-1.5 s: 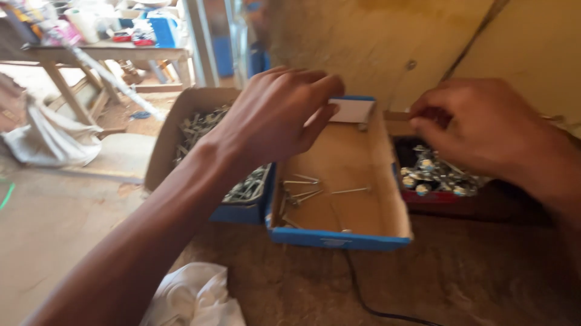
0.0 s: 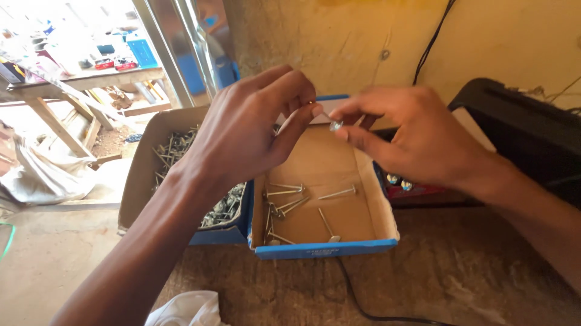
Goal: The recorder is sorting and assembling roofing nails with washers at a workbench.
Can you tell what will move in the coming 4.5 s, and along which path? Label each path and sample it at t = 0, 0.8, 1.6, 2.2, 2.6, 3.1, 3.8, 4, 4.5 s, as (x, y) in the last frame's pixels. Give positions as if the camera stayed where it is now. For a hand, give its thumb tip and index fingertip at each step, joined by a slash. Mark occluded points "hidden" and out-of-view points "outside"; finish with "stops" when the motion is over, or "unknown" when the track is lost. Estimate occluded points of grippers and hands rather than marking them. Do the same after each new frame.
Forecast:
silver roofing nail with washer head: (330, 121) (311, 156) (320, 160) (309, 159) (304, 147) (297, 132) stops
left hand: (309, 110)/(303, 101) (310, 143)/(298, 143) (312, 144)/(310, 141) (310, 138)/(305, 135) (306, 139)/(305, 138) (277, 100)/(275, 100) (284, 106)/(285, 77) (285, 105)/(284, 75) (287, 109)/(285, 86)
right hand: (344, 135)/(336, 117) (347, 137)/(341, 127) (343, 135)/(342, 123) (346, 135)/(343, 120) (348, 136)/(339, 119) (347, 129)/(343, 114) (348, 127)/(341, 109) (348, 127)/(341, 107) (355, 122)/(349, 101)

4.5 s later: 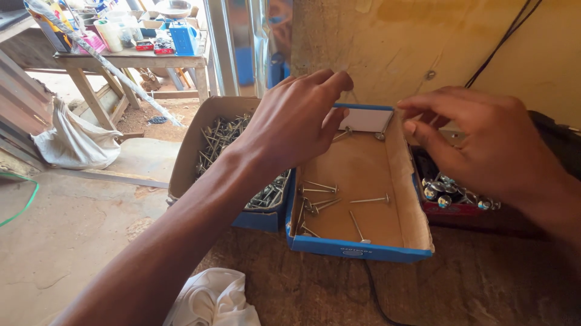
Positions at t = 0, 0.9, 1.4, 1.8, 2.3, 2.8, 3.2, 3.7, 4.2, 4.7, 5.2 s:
silver roofing nail with washer head: hidden hidden hidden hidden hidden hidden hidden hidden hidden (444, 117) (399, 123)
left hand: (343, 108)/(344, 86) (349, 115)/(353, 85) (344, 109)/(359, 64) (358, 99)/(332, 109) (347, 104)/(339, 108) (328, 102)/(348, 92) (343, 110)/(369, 98) (336, 124)/(364, 113) (336, 129)/(363, 121) (342, 123)/(370, 118) (380, 129)/(375, 119)
right hand: (410, 128)/(406, 108) (433, 121)/(434, 110) (416, 123)/(417, 110) (410, 130)/(455, 141) (413, 123)/(427, 125) (448, 99)/(448, 78) (447, 130)/(450, 121) (454, 136)/(447, 121) (462, 139)/(447, 123) (450, 119)/(447, 107) (420, 122)/(414, 108)

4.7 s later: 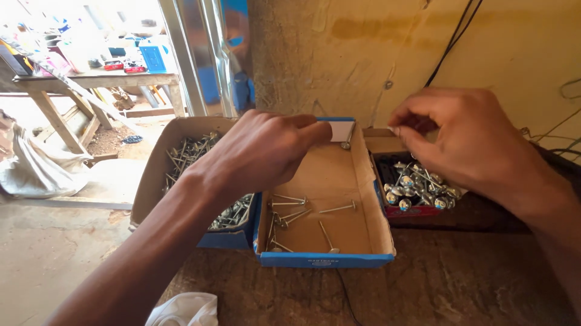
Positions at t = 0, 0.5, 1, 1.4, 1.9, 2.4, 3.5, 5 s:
silver roofing nail with washer head: (394, 129) (351, 138) (353, 123) (349, 122) (354, 120) (346, 121) (327, 131) (309, 158)
left hand: (300, 140)/(326, 134) (332, 146)/(328, 136) (317, 127)/(326, 114) (324, 125)/(316, 116) (330, 129)/(314, 125) (327, 126)/(320, 120) (321, 110)/(315, 110) (318, 130)/(315, 119)
right hand: (399, 131)/(396, 120) (370, 136)/(363, 124) (366, 139)/(360, 120) (371, 121)/(361, 113) (367, 134)/(360, 109) (371, 128)/(359, 116) (385, 112)/(359, 116) (392, 141)/(391, 128)

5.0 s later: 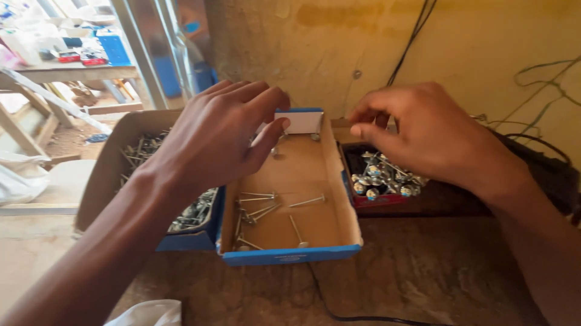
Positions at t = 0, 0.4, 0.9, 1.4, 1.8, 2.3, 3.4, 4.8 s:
silver roofing nail with washer head: hidden hidden (370, 168) (326, 114) (311, 115) (305, 111) (302, 108) (298, 130)
left hand: (282, 122)/(278, 111) (284, 122)/(281, 115) (286, 122)/(283, 113) (295, 128)/(299, 101) (283, 126)/(283, 115) (282, 117)/(279, 109) (278, 113)/(273, 108) (282, 112)/(270, 114)
right hand: (356, 131)/(356, 118) (362, 161)/(365, 142) (366, 143)/(368, 132) (340, 141)/(341, 134) (330, 125)/(324, 113) (328, 121)/(316, 111) (325, 130)/(321, 94) (314, 155)/(312, 134)

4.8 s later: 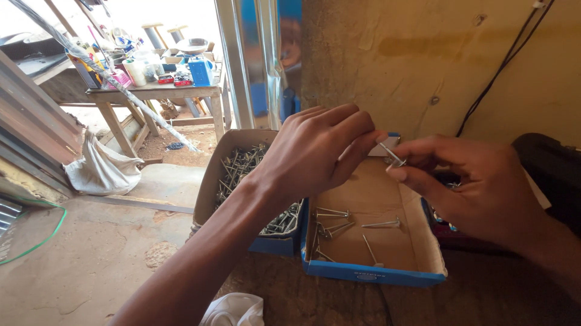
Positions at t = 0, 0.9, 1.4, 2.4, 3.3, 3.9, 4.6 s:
silver roofing nail with washer head: (391, 154) (391, 161) (396, 148) hidden hidden (345, 193) hidden
left hand: (377, 137)/(362, 137) (381, 158)/(366, 157) (376, 146)/(365, 140) (367, 131)/(361, 128) (363, 137)/(361, 132) (367, 136)/(362, 132) (359, 134)/(353, 128)
right hand: (400, 179)/(398, 157) (399, 180)/(387, 159) (412, 168)/(403, 154) (406, 158)/(403, 141) (406, 160)/(404, 148) stops

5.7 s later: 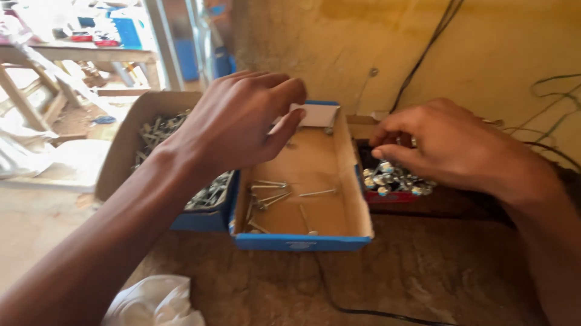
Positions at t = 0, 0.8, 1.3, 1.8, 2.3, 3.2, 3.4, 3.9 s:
silver roofing nail with washer head: hidden (375, 136) (342, 136) (335, 125) (334, 111) (323, 124) (328, 125) (330, 123)
left hand: (297, 111)/(290, 103) (295, 112)/(291, 103) (324, 149)/(325, 125) (316, 125)/(305, 122) (310, 111)/(298, 105) (307, 116)/(308, 108) (305, 114)/(306, 105) (314, 138)/(308, 125)
right hand: (374, 156)/(376, 142) (368, 127)/(366, 118) (346, 120)/(343, 95) (343, 122)/(335, 106) (344, 123)/(337, 90) (332, 142)/(329, 119) (334, 149)/(331, 123) (349, 115)/(342, 122)

